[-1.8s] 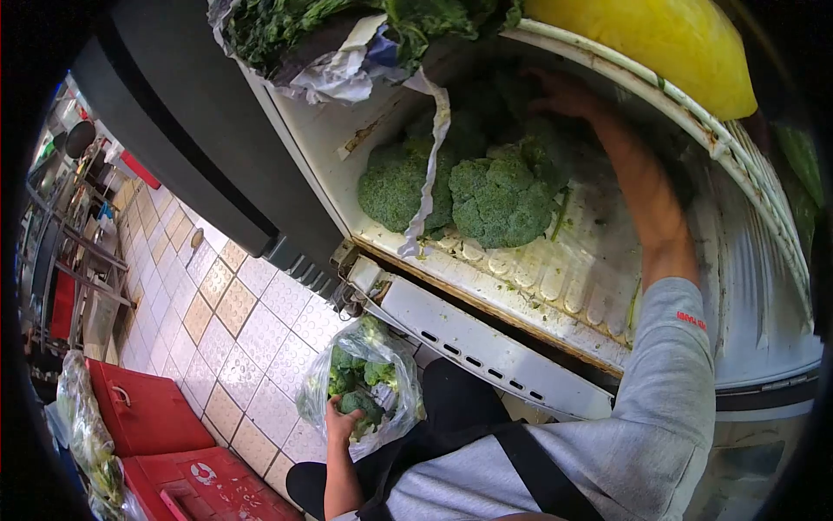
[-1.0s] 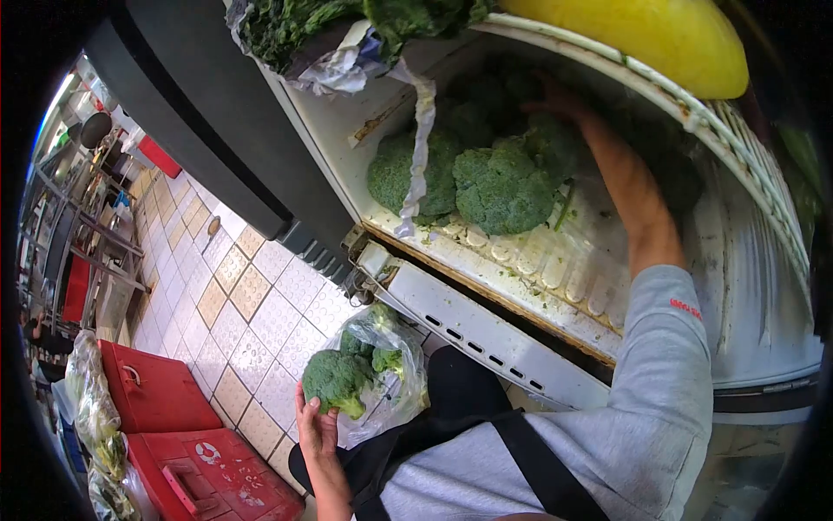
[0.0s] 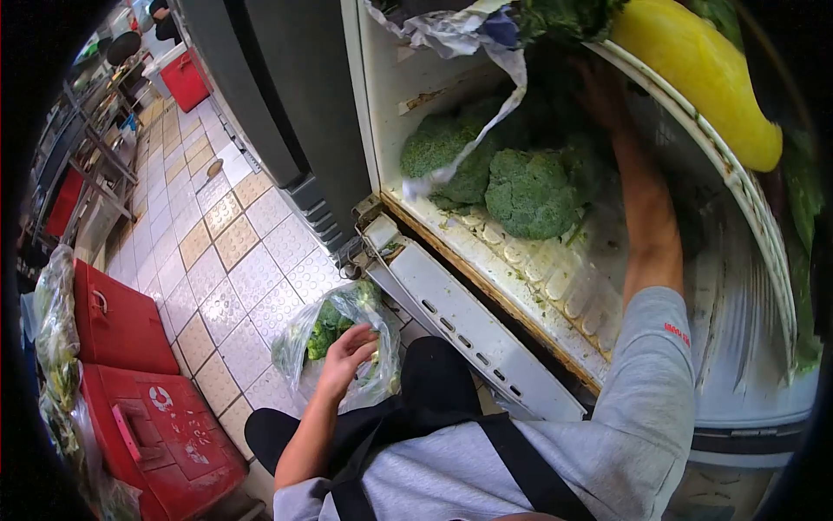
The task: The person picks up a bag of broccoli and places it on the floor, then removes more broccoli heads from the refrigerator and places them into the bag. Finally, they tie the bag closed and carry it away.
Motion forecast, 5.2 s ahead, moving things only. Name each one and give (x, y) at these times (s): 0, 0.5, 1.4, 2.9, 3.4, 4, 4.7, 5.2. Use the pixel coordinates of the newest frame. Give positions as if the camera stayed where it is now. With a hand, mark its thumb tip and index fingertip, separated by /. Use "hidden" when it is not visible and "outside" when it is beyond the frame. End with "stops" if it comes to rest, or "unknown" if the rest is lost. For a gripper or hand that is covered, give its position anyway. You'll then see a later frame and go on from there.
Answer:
broccoli head: (560, 76) (582, 92) hidden hidden hidden hidden hidden hidden
broccoli head: hidden hidden hidden (366, 351) (631, 152) (612, 160) stops
left hand: (372, 346)/(370, 326) (333, 378)/(332, 372) (330, 381)/(325, 380) (339, 370)/(360, 352) (422, 341)/(433, 286) (336, 375)/(334, 378) (337, 346)/(336, 342) (361, 349)/(340, 330)
right hand: (578, 82)/(577, 56) (565, 61)/(565, 43) (575, 76)/(575, 53) (498, 241)/(495, 223) (644, 178)/(667, 121) (636, 169)/(639, 156) (623, 162)/(641, 156) (606, 163)/(636, 158)

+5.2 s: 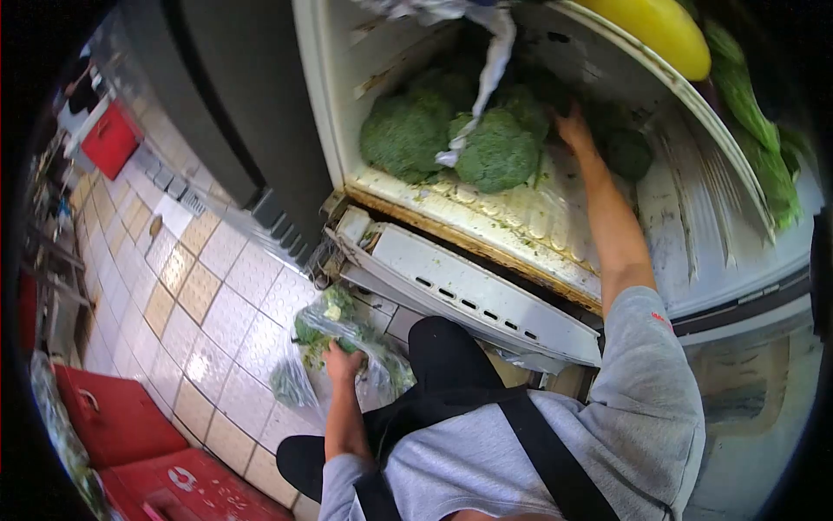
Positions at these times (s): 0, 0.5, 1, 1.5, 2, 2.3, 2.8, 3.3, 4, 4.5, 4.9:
clear plastic bag: (341, 358) (341, 358) (341, 358) (341, 358) (341, 358) (341, 358) (338, 360) (354, 362) (354, 362) (340, 385) (344, 361)
broccoli head with thick stalk: (336, 349) (313, 334) (577, 125) (562, 63) (565, 69) hidden hidden hidden hidden hidden hidden
round broccoli head: (289, 382) (289, 382) (289, 382) (289, 382) (289, 382) (289, 382) (289, 382) (281, 378) (321, 353) (375, 315) (628, 106)
left hand: (358, 353)/(331, 342) (296, 367)/(301, 345) (504, 239)/(524, 221) (364, 379)/(371, 370) (370, 375)/(371, 371) (354, 371)/(353, 377) (308, 370)/(281, 367) (285, 373)/(269, 356) (310, 359)/(318, 354) (300, 356)/(313, 354) (305, 368)/(308, 368)
right hand: (546, 106)/(572, 96) (516, 187)/(510, 156) (623, 146)/(604, 107) (579, 47)/(576, 47) (571, 68)/(577, 56) (570, 60)/(571, 48) (515, 163)/(501, 152) (453, 281)/(440, 265) (334, 374)/(324, 331) (427, 359)/(403, 296) (629, 112)/(657, 104)

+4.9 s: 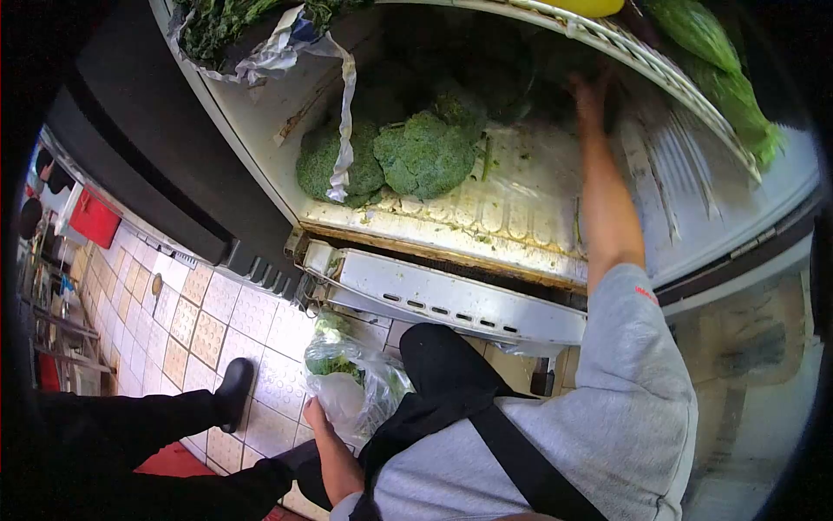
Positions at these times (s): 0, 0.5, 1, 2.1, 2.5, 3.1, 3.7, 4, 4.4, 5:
clear plastic bag: (354, 380) (353, 383) (356, 378) (344, 390) stops
round broccoli head: (564, 65) (547, 70) (546, 60) (553, 89) stops
broccoli head with pale stalk: (328, 358) (328, 358) (328, 358) (328, 358) (334, 357) (326, 368) (399, 290) (488, 90) (403, 46) (404, 53)
left hand: (316, 395)/(319, 394) (322, 398)/(311, 397) (331, 394)/(315, 385) (335, 401)/(326, 401) (323, 371)/(306, 365) (302, 374)/(305, 385) (350, 310)/(392, 293) (394, 319)/(419, 302) (355, 383)/(367, 375) (357, 399)/(363, 395)
right hand: (565, 71)/(595, 54) (547, 81)/(554, 43) (546, 65)/(557, 34) (485, 77)/(484, 60) (504, 183)/(493, 174) (443, 285)/(431, 278) (444, 333)/(427, 275) (508, 118)/(519, 71) (406, 42)/(413, 24) (537, 103)/(539, 83)

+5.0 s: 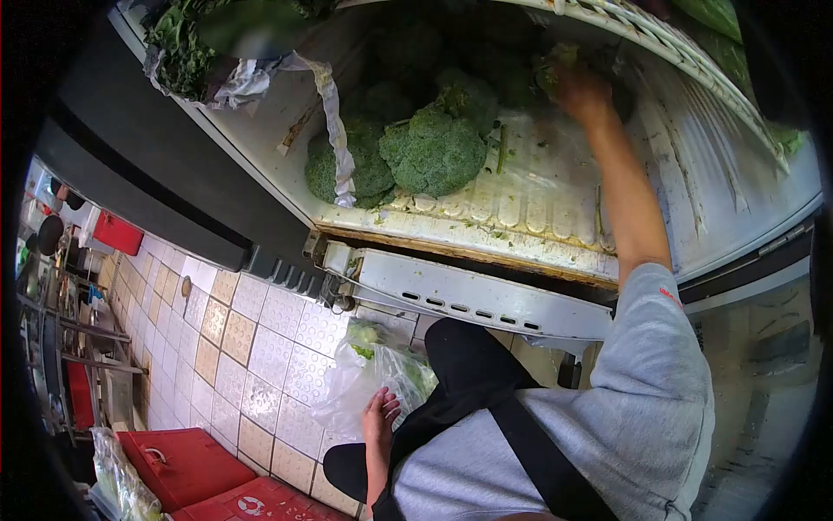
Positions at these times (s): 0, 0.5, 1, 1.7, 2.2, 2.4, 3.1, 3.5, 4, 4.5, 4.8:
clear plastic bag: (370, 378) (370, 378) (370, 378) (370, 378) (370, 378) (370, 378) (370, 378) (370, 378) (370, 378) (374, 390) (363, 406)
round broccoli head: (562, 73) (512, 31) (473, 42) hidden hidden hidden hidden hidden hidden hidden hidden
leafy broccoli head: (362, 336) (362, 336) (362, 336) (360, 346) (357, 344) (372, 374) (323, 401) (533, 124) (557, 89) hidden hidden
left hand: (381, 394)/(387, 390) (382, 394)/(386, 390) (383, 390)/(387, 388) (361, 357)/(360, 352) (369, 354)/(366, 345) (369, 371)/(364, 360) (284, 395)/(298, 375) (380, 361)/(375, 339) (384, 401)/(375, 394) (399, 411)/(390, 403) (430, 422)/(432, 400)
right hand: (549, 88)/(549, 66) (528, 34)/(541, 9) (465, 38)/(464, 6) (429, 241)/(424, 220) (417, 313)/(398, 294) (374, 377)/(354, 361) (357, 401)/(323, 345) (543, 152)/(572, 91) (553, 102)/(560, 63) (461, 139)/(462, 99) (387, 394)/(373, 401)

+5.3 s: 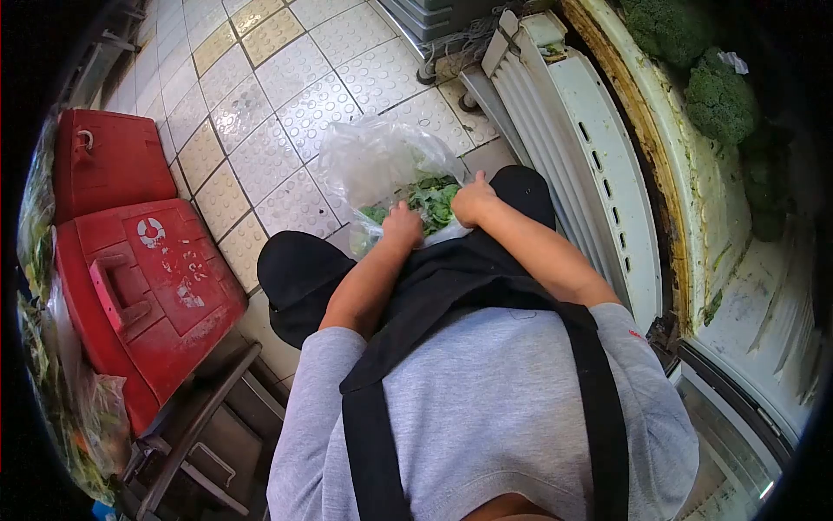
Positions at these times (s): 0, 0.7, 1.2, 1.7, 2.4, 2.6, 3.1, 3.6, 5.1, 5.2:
broccoli head: (432, 202) (432, 202) (422, 151) (658, 171) (790, 174) (790, 172) hidden hidden hidden hidden
broccoli head: (372, 216) (372, 216) (365, 199) (360, 187) (375, 176) (379, 175) (560, 144) (812, 247) hidden hidden
left hand: (415, 231)/(410, 221) (396, 230)/(393, 221) (384, 169)/(381, 143) (380, 196)/(367, 171) (381, 189)/(368, 163) (375, 167)/(359, 163) (491, 122)/(495, 97) (529, 187)/(531, 167) (440, 200)/(445, 183) (445, 190)/(443, 171)
right hand: (471, 217)/(468, 212) (447, 232)/(441, 229) (436, 167)/(445, 125) (574, 209)/(620, 152) (790, 175)/(806, 186) (788, 175)/(801, 185) (684, 245)/(737, 154) unknown

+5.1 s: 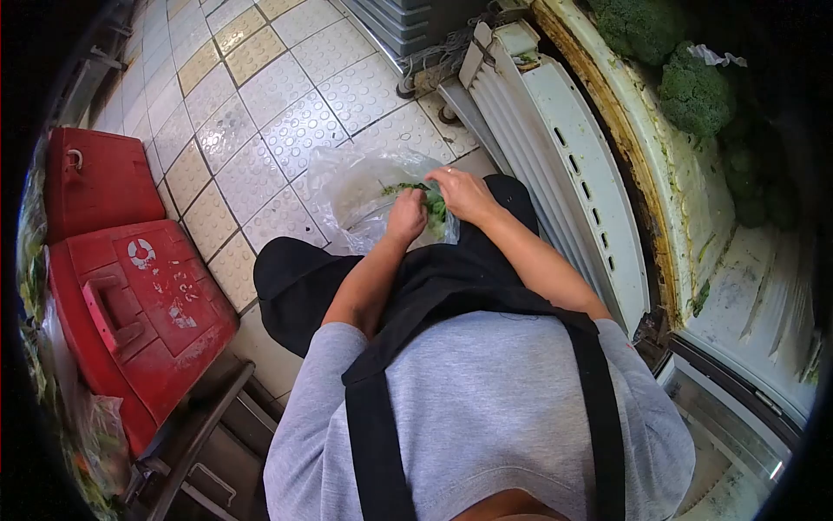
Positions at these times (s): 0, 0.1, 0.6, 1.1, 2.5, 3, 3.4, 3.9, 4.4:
clear plastic bag: (377, 198) (377, 196) (373, 195) (380, 185) (412, 153) (387, 156) (395, 154) (411, 164) (441, 137)
small leafy broccoli head: (435, 208) (433, 205) (424, 210) (356, 156) (790, 212) (775, 162) (782, 159) (782, 159) hidden
left hand: (423, 212)/(428, 194) (428, 202)/(425, 183) (430, 226)/(409, 203) (341, 163)/(326, 160) (414, 171)/(410, 155) (339, 140)/(314, 117) (376, 176)/(338, 169) (380, 197)/(370, 186) (422, 152)/(417, 129)
right hand: (442, 188)/(435, 184) (448, 175)/(438, 168) (440, 201)/(422, 199) (459, 213)/(451, 207) (795, 226)/(797, 234) (776, 158)/(798, 177) (698, 207)/(723, 198) (640, 131)/(660, 101) (522, 71)/(526, 60)

